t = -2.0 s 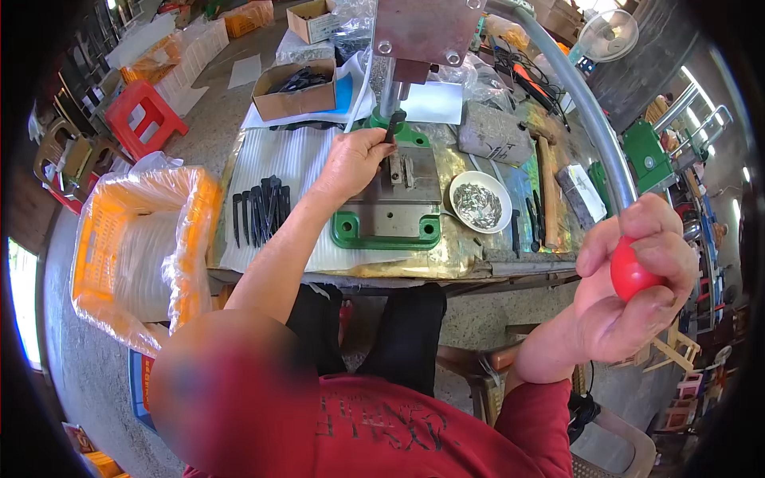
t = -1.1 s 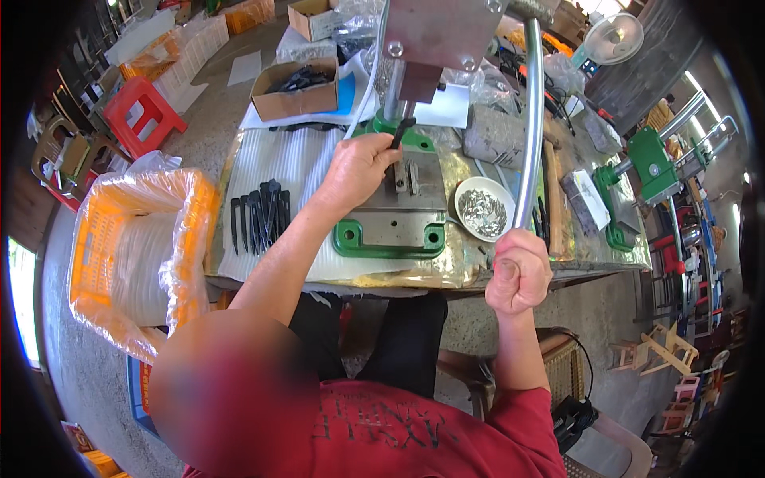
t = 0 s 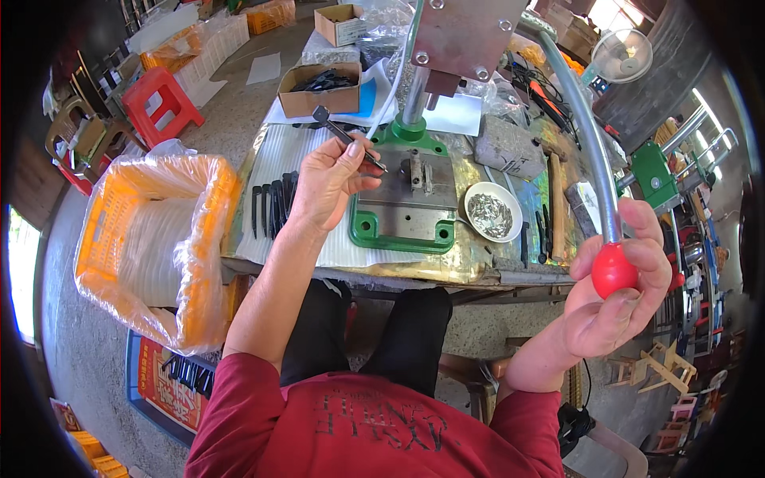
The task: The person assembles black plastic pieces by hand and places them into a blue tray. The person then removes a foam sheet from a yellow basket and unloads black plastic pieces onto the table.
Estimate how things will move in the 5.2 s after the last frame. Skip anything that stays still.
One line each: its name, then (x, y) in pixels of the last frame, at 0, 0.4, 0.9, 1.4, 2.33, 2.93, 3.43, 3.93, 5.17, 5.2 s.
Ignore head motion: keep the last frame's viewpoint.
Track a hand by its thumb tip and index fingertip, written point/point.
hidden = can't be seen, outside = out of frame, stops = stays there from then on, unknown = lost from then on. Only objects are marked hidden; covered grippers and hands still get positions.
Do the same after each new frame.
metal press lever with red knob: (594, 149) (607, 138) (604, 128) stops
black plastic piece: (348, 139) (324, 152) (266, 179) hidden hidden hidden hidden hidden hidden hidden
bunch of black plastic pieces: (285, 200) (285, 200) (285, 200) (285, 200) (291, 186) (297, 188) (295, 177) (289, 160) (315, 173) (315, 173)
left hand: (357, 143)/(369, 144) (335, 155)/(346, 155) (276, 190)/(274, 185) (291, 202)/(278, 197) (310, 201)/(282, 185) (301, 199)/(288, 176) (293, 193)/(283, 159) (296, 175)/(286, 138) (335, 189)/(312, 150) (336, 190)/(314, 151)
right hand: (634, 303)/(636, 225) (663, 302)/(694, 221) (494, 277)/(496, 261) (391, 308)/(390, 303) (383, 310)/(383, 304) (382, 309)/(383, 303) (383, 309)/(383, 303) (374, 283)/(372, 275) (317, 176)/(324, 152) (316, 176)/(323, 152)

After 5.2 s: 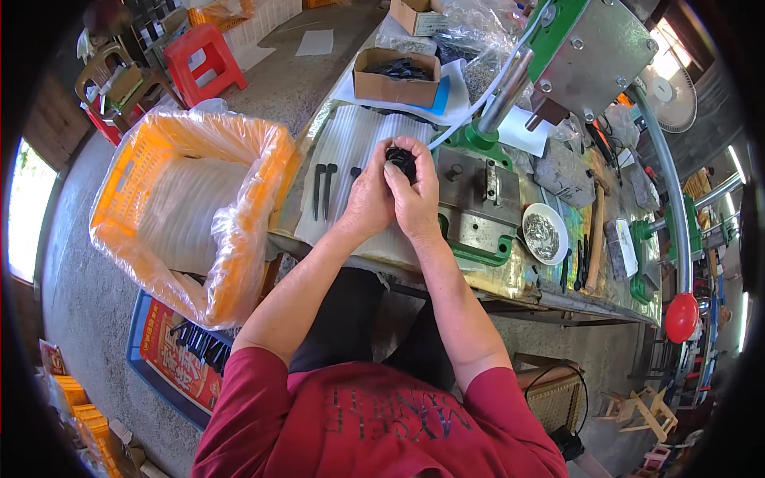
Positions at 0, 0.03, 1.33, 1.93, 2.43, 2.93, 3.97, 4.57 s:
bunch of black plastic pieces: (400, 165) (400, 165) (295, 189) (158, 340) (179, 367) (216, 382) (223, 390) (222, 396)
left hand: (405, 183)/(387, 137) (406, 183)/(390, 139) (308, 172)/(301, 159) (170, 337)/(165, 324) (190, 372)/(183, 362) (220, 389)/(213, 380) (230, 402)/(207, 374) (228, 377)/(221, 364)
right hand: (393, 166)/(403, 143) (392, 166)/(401, 143) (382, 245)/(384, 230) (382, 240)/(383, 228) (389, 234)/(388, 222) (387, 235)/(386, 221) unknown

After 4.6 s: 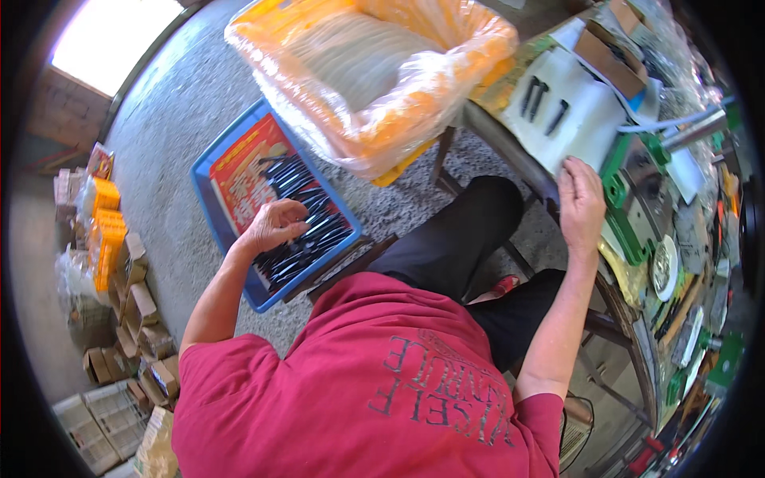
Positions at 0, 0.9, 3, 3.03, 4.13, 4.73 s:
black plastic piece: (538, 102) (541, 90) (567, 133) (568, 132) (585, 137) (570, 126)
black plastic piece: (557, 117) (557, 117) (576, 129) (577, 129) (594, 134) (574, 140)
left hand: (306, 227)/(305, 212) (538, 101)/(524, 88) (583, 131)/(573, 128) (585, 133)/(575, 130) (597, 140)/(583, 135) (580, 131)/(568, 126)
right hand: (566, 172)/(571, 164) (561, 175)/(566, 166) (571, 173)/(574, 164) (575, 171)/(578, 164) (588, 151)/(583, 144) (570, 150)/(579, 152)

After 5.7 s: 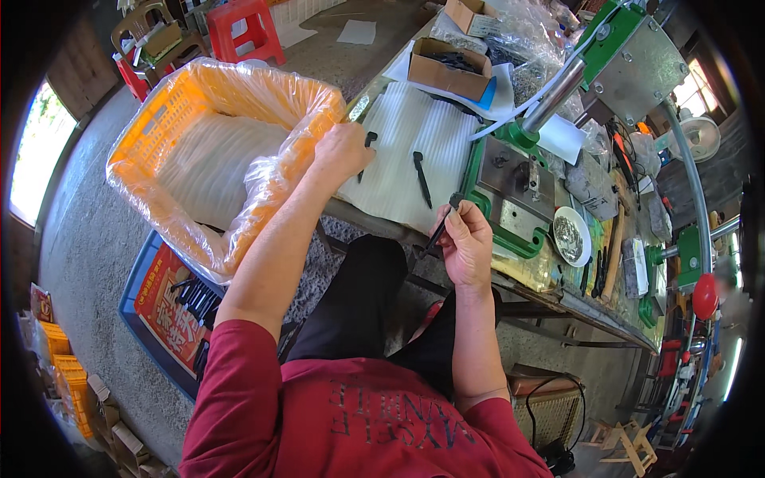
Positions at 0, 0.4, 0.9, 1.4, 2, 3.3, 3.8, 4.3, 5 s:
black plastic piece: (365, 155) (372, 146) (402, 175) (421, 199) (446, 219) (447, 218) (446, 215) stops
black plastic piece: (440, 227) (447, 231) (447, 239) (453, 231) (454, 224) (452, 217) (452, 214) stops
left hand: (371, 151)/(357, 146) (378, 136)/(375, 138) (408, 166)/(406, 160) (432, 190)/(427, 183) (451, 214)/(448, 202) (455, 207)/(451, 196) (458, 205)/(455, 191) stops
right hand: (453, 213)/(454, 212) (462, 219)/(463, 220) (463, 223)/(462, 224) (468, 217)/(466, 218) (473, 204)/(468, 206) (469, 197)/(462, 199) (471, 193)/(463, 195) stops

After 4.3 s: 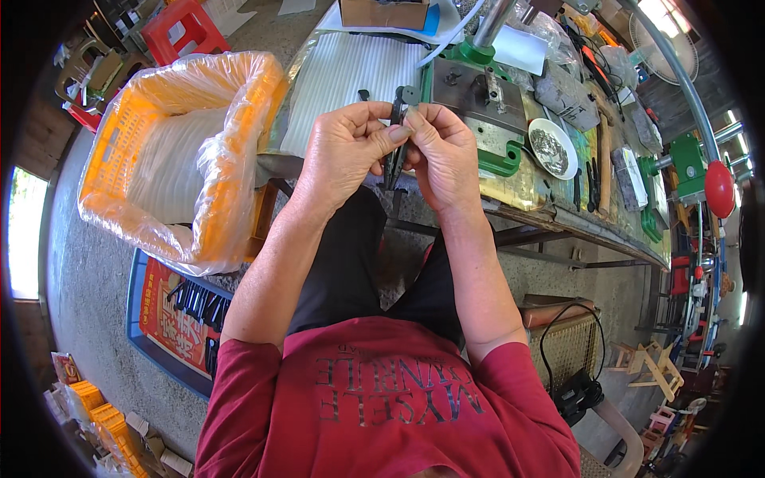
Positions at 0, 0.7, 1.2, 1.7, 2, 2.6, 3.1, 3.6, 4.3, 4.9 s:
black plastic piece: (391, 137) (392, 136) (394, 134) (367, 106) (323, 102) (324, 106) stops
black plastic piece: (402, 137) (402, 136) (404, 134) (412, 133) (417, 133) (441, 127) (464, 127) (458, 48) (470, 52) (480, 56)
left hand: (406, 126)/(402, 116) (407, 124)/(402, 111) (412, 121)/(407, 108) (375, 104)/(368, 91) (329, 95)/(319, 86) (370, 101)/(364, 98) (455, 153)/(447, 150) (473, 62)/(470, 58) (480, 61)/(476, 58) (481, 64)/(478, 60)
right hand: (415, 113)/(412, 117) (419, 110)/(412, 112) (422, 103)/(414, 110) (427, 106)/(423, 110) (437, 102)/(431, 106) (463, 105)/(448, 106) (464, 127)/(460, 122) (522, 165)/(515, 155) (525, 173)/(518, 163) (578, 177)/(577, 163)

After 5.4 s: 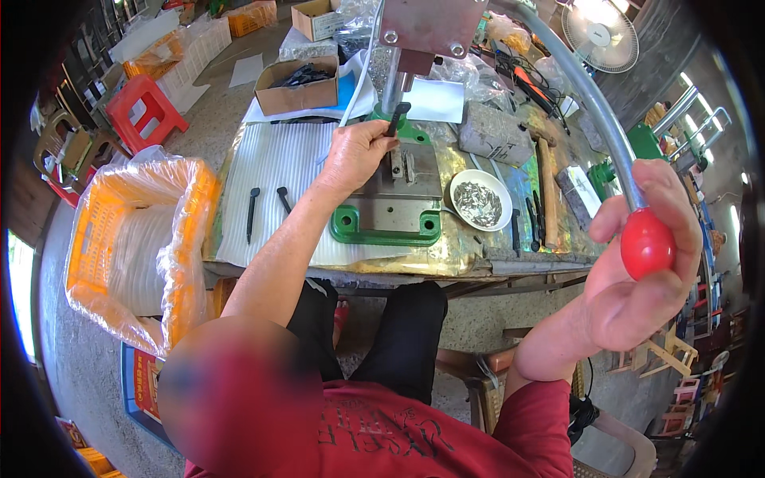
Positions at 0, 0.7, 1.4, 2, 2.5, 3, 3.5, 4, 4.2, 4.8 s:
metal press lever with red knob: (595, 114) (518, 122) (575, 109) (590, 102) stops
black plastic piece: (251, 214) (251, 214) (251, 214) (251, 214) (251, 214) (251, 214) (250, 199) (279, 248) (302, 269) (317, 274)
black plastic piece: (393, 127) (393, 127) (364, 116) (325, 169) (346, 237) (349, 241) (338, 253) (320, 262) (319, 269) (328, 275)
left hand: (392, 137)/(391, 132) (392, 141)/(390, 133) (376, 128)/(376, 127) (337, 179)/(343, 173) (352, 252)/(356, 255) (249, 202)/(245, 201) (248, 207)/(246, 208) (286, 251)/(289, 235) (309, 272)/(312, 263) (323, 279)/(325, 259)
right hand: (670, 294)/(665, 184) (490, 223)/(497, 225) (650, 242)/(620, 207) (483, 196)/(466, 190) (352, 222)/(338, 215) (353, 227)/(358, 225) (341, 234)/(345, 234) (323, 251)/(328, 249) (322, 259)/(326, 256) (331, 264)/(333, 262)

